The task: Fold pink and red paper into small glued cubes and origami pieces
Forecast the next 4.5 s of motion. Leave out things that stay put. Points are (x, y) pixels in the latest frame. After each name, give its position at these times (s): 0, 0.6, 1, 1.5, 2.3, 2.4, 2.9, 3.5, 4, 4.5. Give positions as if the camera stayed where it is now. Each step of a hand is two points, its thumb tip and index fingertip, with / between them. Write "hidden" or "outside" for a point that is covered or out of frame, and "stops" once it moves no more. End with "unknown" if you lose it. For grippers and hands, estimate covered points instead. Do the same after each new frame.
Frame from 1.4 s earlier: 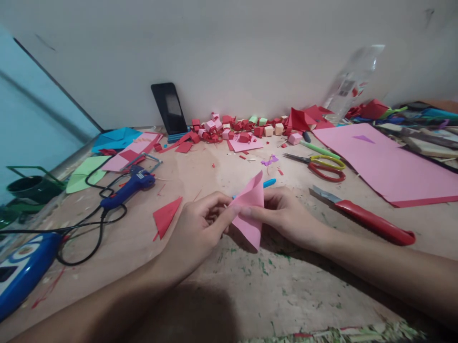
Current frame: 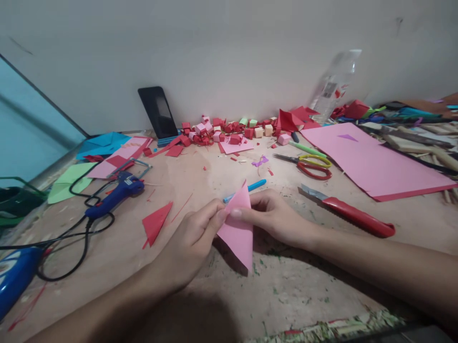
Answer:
small pink origami paper: (239, 227) (239, 230) (238, 230) (235, 231) (236, 235) (235, 234) (234, 225) (232, 215) (231, 214) (229, 213)
left hand: (229, 210)/(222, 233) (230, 215)/(220, 238) (231, 213)/(218, 237) (232, 210)/(216, 234) (235, 214)/(217, 238) (232, 212)/(217, 236) (231, 206)/(217, 232) (225, 202)/(221, 224) (223, 199)/(216, 223) (222, 200)/(214, 224)
right hand: (227, 214)/(235, 227) (236, 197)/(254, 214) (234, 197)/(250, 215) (235, 195)/(248, 212) (241, 187)/(253, 205) (241, 184)/(247, 203) (233, 202)/(253, 219) (227, 208)/(242, 223) (225, 218)/(241, 227) (224, 214)/(239, 231)

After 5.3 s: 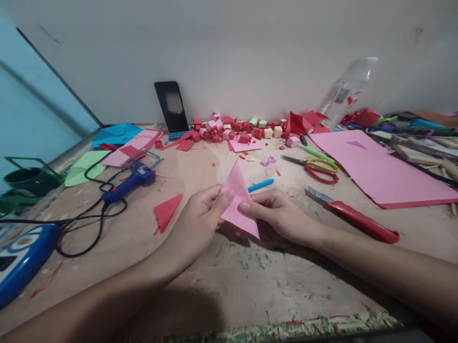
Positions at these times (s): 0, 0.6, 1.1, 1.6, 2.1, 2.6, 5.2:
small pink origami paper: (238, 201) (234, 197) (216, 183) (252, 217) (242, 215) (243, 229) (238, 223)
right hand: (236, 206)/(237, 229) (233, 211)/(239, 231) (234, 211)/(234, 228) (249, 187)/(249, 203) (242, 195)/(247, 204) (241, 202)/(252, 212) (237, 207)/(243, 217)

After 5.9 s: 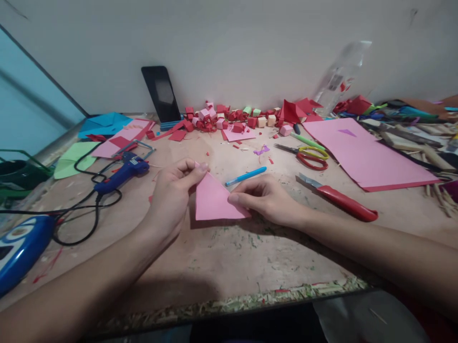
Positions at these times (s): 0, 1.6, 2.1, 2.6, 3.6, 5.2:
small pink origami paper: (214, 201) (226, 177) (222, 170) (215, 165) (235, 204) (230, 189)
left hand: (211, 170)/(203, 179) (231, 181)/(232, 186) (225, 171)/(219, 188) (214, 162)/(199, 184) unknown
right hand: (227, 200)/(236, 211) (228, 191)/(232, 199) (230, 188)/(229, 198) (230, 187)/(230, 201) (232, 181)/(250, 201) (242, 169)/(239, 179)

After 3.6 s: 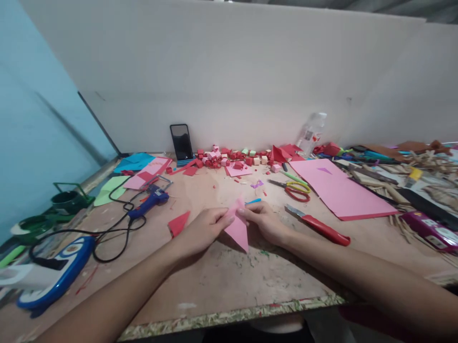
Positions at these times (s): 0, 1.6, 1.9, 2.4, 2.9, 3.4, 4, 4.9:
small pink origami paper: (238, 227) (234, 215) (236, 209) (230, 214) (231, 207) (233, 204) (235, 207) (236, 218)
right hand: (236, 210)/(249, 226) (243, 201)/(241, 208) (241, 202)/(242, 206) (232, 237)/(222, 211) (239, 214)/(240, 212) (241, 207)/(243, 209) (242, 208)/(239, 205) (240, 210)/(237, 189)

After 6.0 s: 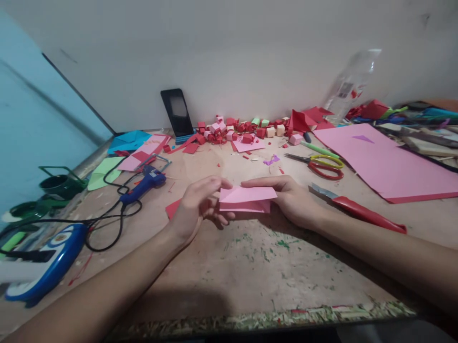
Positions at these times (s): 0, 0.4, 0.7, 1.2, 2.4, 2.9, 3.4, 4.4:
small pink origami paper: (246, 199) (243, 216) (247, 212) (247, 211) (247, 209) (247, 207) (247, 208) (230, 191)
left hand: (227, 186)/(232, 189) (240, 199)/(237, 173) (244, 199)/(239, 187) (242, 198)/(240, 210) (243, 197)/(240, 210) (242, 199)/(236, 219) (241, 199)/(236, 218) (225, 182)/(217, 199)
right hand: (254, 197)/(243, 186) (245, 198)/(239, 203) (243, 203)/(248, 214) (241, 208)/(239, 212) (242, 206)/(243, 213) (240, 204)/(242, 211) (243, 199)/(251, 212) (235, 206)/(241, 223)

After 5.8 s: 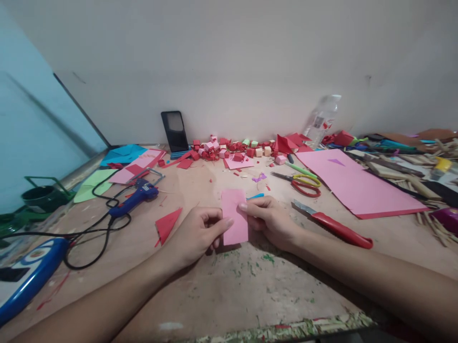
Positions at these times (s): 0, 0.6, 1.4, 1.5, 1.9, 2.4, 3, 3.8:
small pink origami paper: (235, 217) (236, 221) (234, 243) (231, 248) (218, 225) (230, 203) (239, 208) (234, 213)
left hand: (236, 221)/(224, 237) (236, 225)/(224, 243) (231, 212)/(226, 218) (233, 217)/(228, 223) (216, 196)/(209, 206) (222, 202)/(219, 212) (233, 218)/(234, 226) (237, 222)/(236, 203)
right hand: (237, 206)/(259, 223) (241, 198)/(258, 216) (228, 227)/(244, 238) (226, 232)/(243, 244) (225, 225)/(238, 241) (236, 205)/(241, 219) (226, 221)/(225, 220) (223, 242)/(220, 225)

